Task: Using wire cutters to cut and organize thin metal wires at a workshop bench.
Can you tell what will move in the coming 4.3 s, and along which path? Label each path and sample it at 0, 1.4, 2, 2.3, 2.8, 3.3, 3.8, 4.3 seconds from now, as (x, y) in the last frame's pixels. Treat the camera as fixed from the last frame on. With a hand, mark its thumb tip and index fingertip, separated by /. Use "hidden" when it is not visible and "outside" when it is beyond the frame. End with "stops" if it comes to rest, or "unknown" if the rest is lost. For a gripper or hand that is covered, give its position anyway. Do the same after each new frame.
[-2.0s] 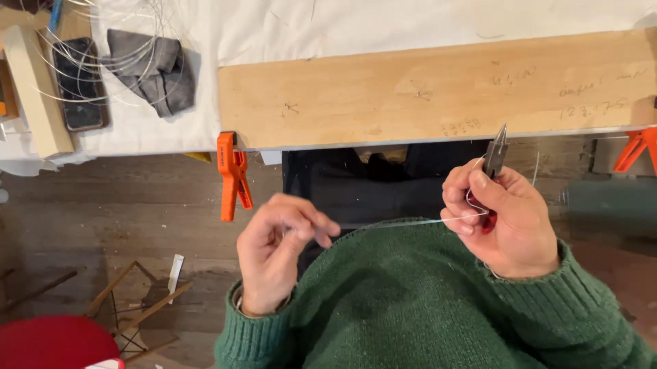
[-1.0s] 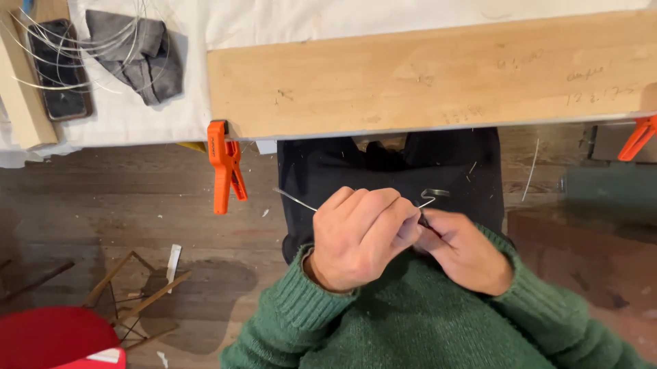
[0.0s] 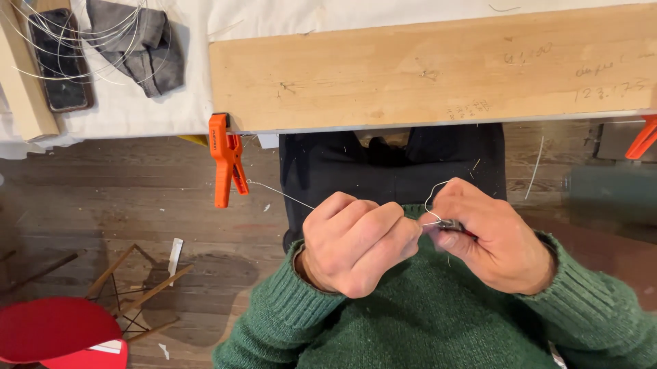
red-handled needle-nose pliers: (453, 225) (464, 219) (476, 212) (465, 206) (467, 192) (470, 175) (473, 186) (492, 168)
thin silver wire with looped end: (308, 206) (394, 207) (395, 174) (362, 138) (421, 157) (380, 152) (412, 130) (368, 117)
left hand: (405, 218)/(409, 216) (416, 230)/(425, 198) (405, 226)/(392, 201) (427, 194)/(431, 181) (375, 252)/(380, 257) (384, 212)/(396, 190) (460, 175)/(457, 165) (459, 130)/(496, 106)
right hand: (431, 239)/(425, 225) (445, 220)/(447, 216) (451, 215)/(453, 220) (448, 209)/(446, 223) (461, 129)/(454, 148) (443, 182)/(449, 191) (450, 178)/(457, 173) (472, 179)/(459, 162)

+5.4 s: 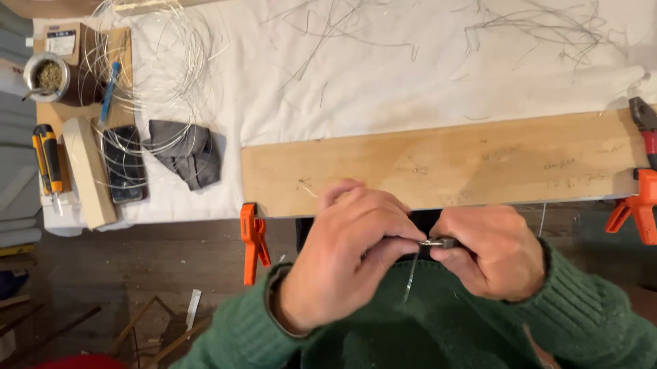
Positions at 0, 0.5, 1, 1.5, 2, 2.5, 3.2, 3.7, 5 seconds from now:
red-handled needle-nose pliers: (447, 243) (446, 250) (444, 256) (449, 273) (443, 255) (445, 261) (435, 265) (444, 256) (443, 256)
thin silver wire with looped end: (421, 244) (415, 224) (423, 254) (305, 242) (325, 233) (426, 257) (409, 235) (410, 254) (388, 242)
left hand: (410, 247)/(414, 242) (413, 243)/(414, 237) (413, 257)/(411, 251) (418, 266)/(425, 261) (432, 296)/(413, 249) (392, 255)/(410, 243) (432, 316)/(405, 271) (397, 258)/(400, 247) (413, 259)/(411, 207)
right hand: (430, 247)/(433, 235) (430, 255)/(428, 263) (429, 259)/(433, 249) (433, 275)/(426, 274) (456, 265)/(434, 305) (433, 265)/(437, 268) (452, 273)/(432, 314) (431, 262)/(437, 263) (437, 263)/(437, 274)

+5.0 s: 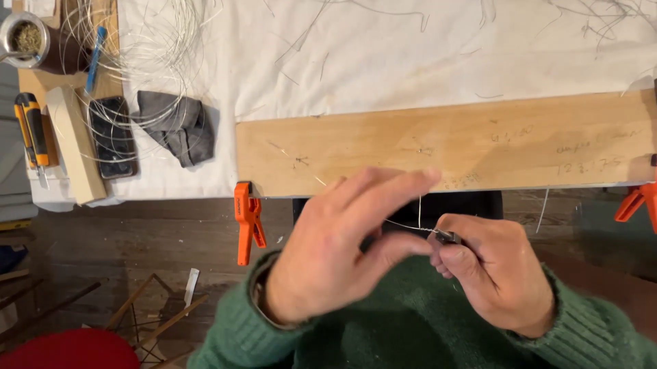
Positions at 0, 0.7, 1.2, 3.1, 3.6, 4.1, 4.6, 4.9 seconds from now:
red-handled needle-nose pliers: (450, 239) (441, 239) (435, 258) hidden hidden hidden (532, 177) (529, 177)
thin silver wire with looped end: (392, 222) (400, 225) (396, 246) hidden hidden hidden hidden hidden
thin silver wire with bent end: hidden hidden hidden outside outside outside (234, 20) (373, 136)
left hand: (419, 240)/(420, 183) (416, 245)/(440, 202) (411, 262)/(430, 225) (356, 115)/(348, 97) (280, 67)/(264, 51) (241, 21)/(247, 31) (246, 59)/(242, 76) (326, 171)/(321, 176)
right hand: (443, 245)/(443, 258) (421, 248)/(415, 227) (434, 264)/(423, 236) unknown

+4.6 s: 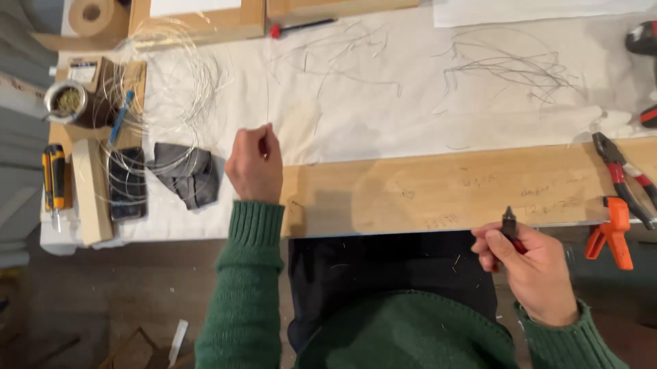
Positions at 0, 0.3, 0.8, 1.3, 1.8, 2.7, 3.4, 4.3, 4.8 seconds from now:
red-handled needle-nose pliers: (510, 229) (505, 226) (486, 235) (507, 259) (455, 285) (447, 326) (449, 328) (451, 302) (532, 215)
thin silver wire with bent end: (268, 97) (374, 188) (381, 260) (378, 258) (322, 312) (321, 316) (392, 307) (412, 269) (396, 261)
left hand: (275, 125)/(270, 138) (335, 216)/(331, 220) (331, 277)/(328, 287) (362, 296)/(344, 280) (408, 304)/(417, 295) (421, 327)/(418, 319) (424, 338)/(427, 319) (417, 303)/(418, 291) (354, 367)/(362, 360)
right hand: (493, 231)/(480, 231) (508, 238)/(476, 236) (474, 239)/(469, 248) (466, 260)/(480, 257) (453, 293)/(442, 302) (426, 331)/(429, 315) (432, 332)/(439, 317) (438, 298)/(441, 294) (492, 236)/(489, 242)

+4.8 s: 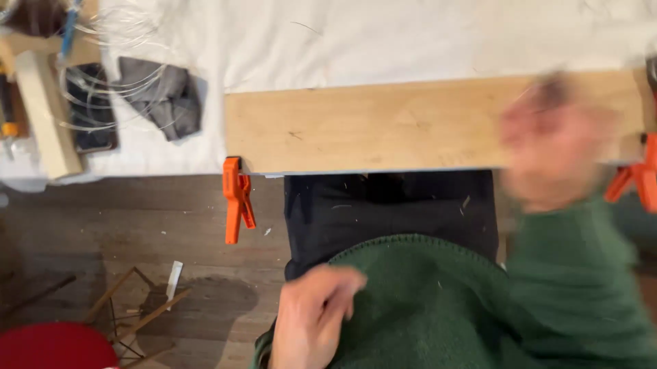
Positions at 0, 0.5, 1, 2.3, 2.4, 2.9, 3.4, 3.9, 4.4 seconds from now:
red-handled needle-nose pliers: (551, 94) (478, 189) (463, 215) (450, 199) (450, 200) (438, 185) (441, 203) (442, 206) (443, 199)
thin silver wire with bent end: (385, 175) (365, 169) (436, 244) (368, 196) (367, 198) (415, 162) (412, 220) (424, 201) (358, 203)
left hand: (344, 288)/(353, 281) (351, 227)/(361, 209) (436, 223)/(451, 197) (402, 200)/(418, 183) (401, 200)/(417, 183) (406, 183)/(400, 172) (403, 204)/(409, 199) (409, 199)/(407, 186) (405, 200)/(410, 174)
right hand: (500, 128)/(494, 138) (447, 191)/(443, 196) (436, 212)/(438, 206) (441, 200)/(437, 208) (439, 203)/(435, 208) (437, 187)/(424, 215) (432, 215)/(444, 204) (428, 206)/(440, 205) (448, 203)/(428, 227)

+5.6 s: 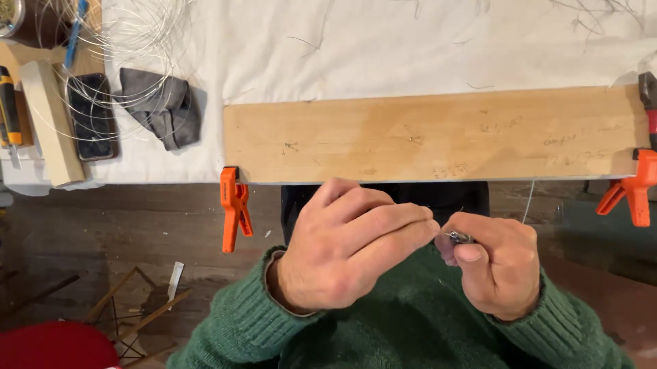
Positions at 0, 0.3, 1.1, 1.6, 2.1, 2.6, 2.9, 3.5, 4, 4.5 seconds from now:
red-handled needle-nose pliers: (461, 238) (457, 244) (440, 247) (459, 247) (441, 245) (438, 251) (427, 224) (471, 190) (444, 162) (431, 233)
thin silver wire with bent end: (443, 233) (442, 240) (286, 258) (419, 230) (404, 236) (403, 244) (413, 219) (415, 195) (409, 191) (382, 210)
left hand: (402, 252)/(427, 221) (396, 252)/(425, 227) (404, 248)/(411, 226) (408, 234)/(423, 192) (421, 250)/(437, 206) (421, 260)/(441, 217) (416, 239)/(423, 208) (392, 196)/(406, 183) (394, 196)/(400, 179) (355, 165)/(364, 160)
right hand: (456, 239)/(450, 251) (452, 248)/(446, 253) (442, 248)/(421, 268) (437, 248)/(431, 239) (421, 250)/(414, 239) (426, 260)/(422, 239) (430, 234)/(430, 209) (453, 203)/(432, 187) (451, 166)/(441, 180) (412, 245)/(405, 241)

